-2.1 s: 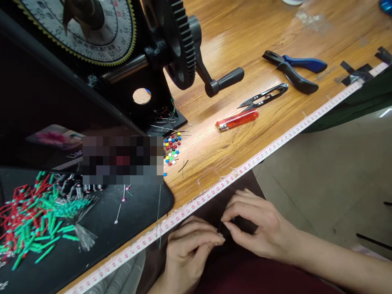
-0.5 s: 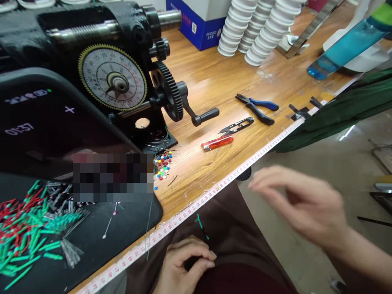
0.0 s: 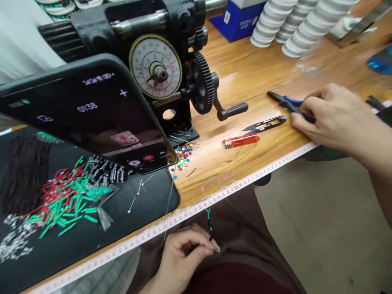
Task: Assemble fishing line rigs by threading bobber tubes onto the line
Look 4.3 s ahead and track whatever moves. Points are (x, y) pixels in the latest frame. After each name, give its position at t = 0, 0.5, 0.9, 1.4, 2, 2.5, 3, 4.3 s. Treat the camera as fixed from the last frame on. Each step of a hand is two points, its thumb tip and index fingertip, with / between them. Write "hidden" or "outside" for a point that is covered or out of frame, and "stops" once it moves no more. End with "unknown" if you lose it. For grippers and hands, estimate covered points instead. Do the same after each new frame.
blue and black pliers: (293, 106) (270, 238) (247, 243) (246, 247) (241, 243) (242, 244) (242, 240) (297, 102)
fishing line rig with green and black tubes: (209, 223) (217, 222) (215, 220) (219, 225) (219, 227) (218, 221) (215, 221) (211, 220)
left hand: (213, 247)/(215, 255) (219, 244)/(226, 252) (219, 248)/(227, 254) (219, 249)/(229, 255) (218, 246)/(230, 251) (216, 242)/(225, 248) (219, 244)/(228, 252) (215, 240)/(223, 247)
right hand: (286, 113)/(295, 114) (296, 249)/(273, 269) (259, 248)/(249, 268) (256, 250)/(248, 273) (251, 255)/(265, 274) (248, 254)/(256, 276) (245, 254)/(250, 271) (284, 106)/(301, 106)

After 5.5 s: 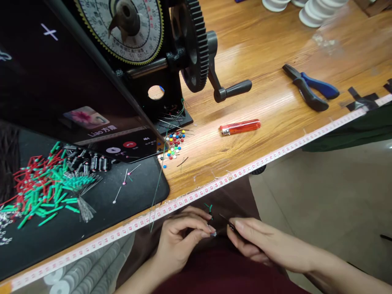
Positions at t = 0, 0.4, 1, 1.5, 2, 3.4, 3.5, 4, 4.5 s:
black thread snips: (232, 225) (225, 226) (310, 171) (275, 100) stops
red lighter: (239, 127) (239, 127) (239, 127) (232, 130) (239, 210) (220, 225) stops
fishing line rig with green and black tubes: (210, 214) (211, 214) (216, 222) (213, 229) (213, 228) (214, 232) stops
clear-handled needle tool: (213, 231) (214, 233) (212, 241) (209, 253) (212, 248) hidden hidden hidden hidden
left hand: (211, 231)/(215, 234) (214, 234)/(219, 239) (209, 234)/(211, 238) (203, 242)/(204, 244) (205, 234)/(206, 233) (210, 248)/(220, 243) (211, 247)/(220, 243) (208, 244)/(219, 243) (207, 245)/(218, 241)
right hand: (232, 218)/(239, 247) (227, 221)/(240, 252) (293, 176)/(287, 158) (250, 135)/(236, 128) (245, 209)/(231, 214) (215, 211)/(224, 235) stops

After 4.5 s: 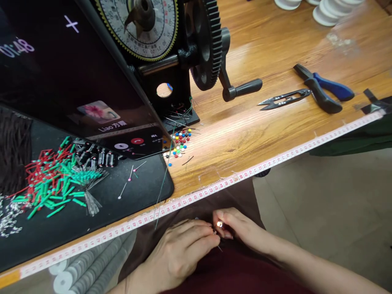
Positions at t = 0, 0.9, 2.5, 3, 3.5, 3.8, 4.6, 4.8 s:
red lighter: (221, 225) (263, 142) (262, 136) stops
fishing line rig with green and black tubes: (214, 231) hidden (231, 209) (223, 215) (216, 234) (218, 244) (203, 232) (206, 226)
clear-handled needle tool: hidden hidden (205, 251) (107, 212) (136, 182) stops
left hand: (210, 245)/(221, 241) (214, 252)/(226, 250) (214, 235)/(211, 234) (118, 204)/(129, 188) outside/(218, 259) (228, 259)/(224, 238) (208, 233)/(206, 232) (201, 229)/(202, 228)
right hand: (216, 212)/(223, 235) (261, 146)/(259, 141) (236, 212)/(228, 208) (228, 219)/(219, 212) (227, 234)/(222, 234) (227, 243)/(224, 245) (216, 227)/(210, 231) (216, 224)/(213, 227)

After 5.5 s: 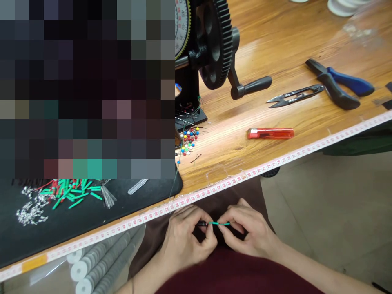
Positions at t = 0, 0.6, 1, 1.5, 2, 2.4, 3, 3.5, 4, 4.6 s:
fishing line rig with green and black tubes: (213, 224) (217, 219) (217, 221) (217, 221) (216, 219) (220, 217) (228, 212) (226, 218) (230, 218) (228, 216)
left hand: (205, 224)/(209, 229) (209, 221)/(214, 219) (209, 222)/(214, 223) (208, 221)/(215, 226) (208, 220)/(210, 219) (208, 220)/(212, 223) (211, 218)/(217, 221) (221, 219)/(227, 218) (220, 217)/(226, 220) (216, 216)/(223, 217)
right hand: (224, 222)/(222, 228) (226, 218)/(223, 223) (230, 219)/(227, 227) (226, 220)/(223, 226) (222, 217)/(220, 216) (289, 162)/(299, 151) (248, 209)/(242, 207) (235, 217)/(232, 221) (233, 217)/(233, 222) (238, 215)/(238, 220)

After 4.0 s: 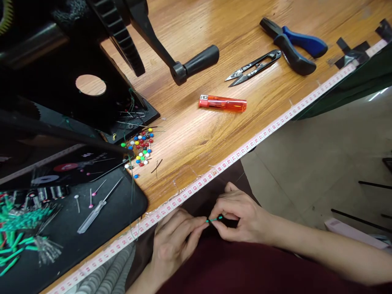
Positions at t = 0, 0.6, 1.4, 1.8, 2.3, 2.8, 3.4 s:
fishing line rig with green and black tubes: (212, 220) (210, 217) (210, 215) (204, 217) (204, 218) (202, 216) (203, 220)
left hand: (202, 222)/(208, 224) (199, 220)/(204, 220) (200, 221)/(204, 222) (194, 220)/(201, 222) (197, 221)/(202, 223) (197, 219)/(197, 209) (193, 219)/(196, 211)
right hand: (215, 217)/(216, 223) (219, 213)/(219, 219) (210, 218)/(207, 218) (212, 215)/(211, 219) (210, 216)/(208, 219) (203, 217)/(202, 220) (207, 221)/(206, 228)

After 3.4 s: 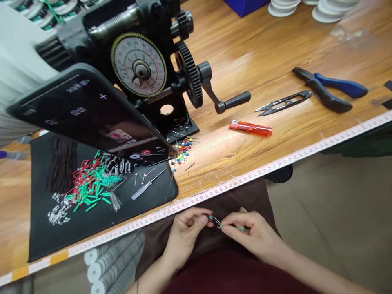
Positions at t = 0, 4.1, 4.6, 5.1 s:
right hand: (221, 225)/(219, 233) outside unknown

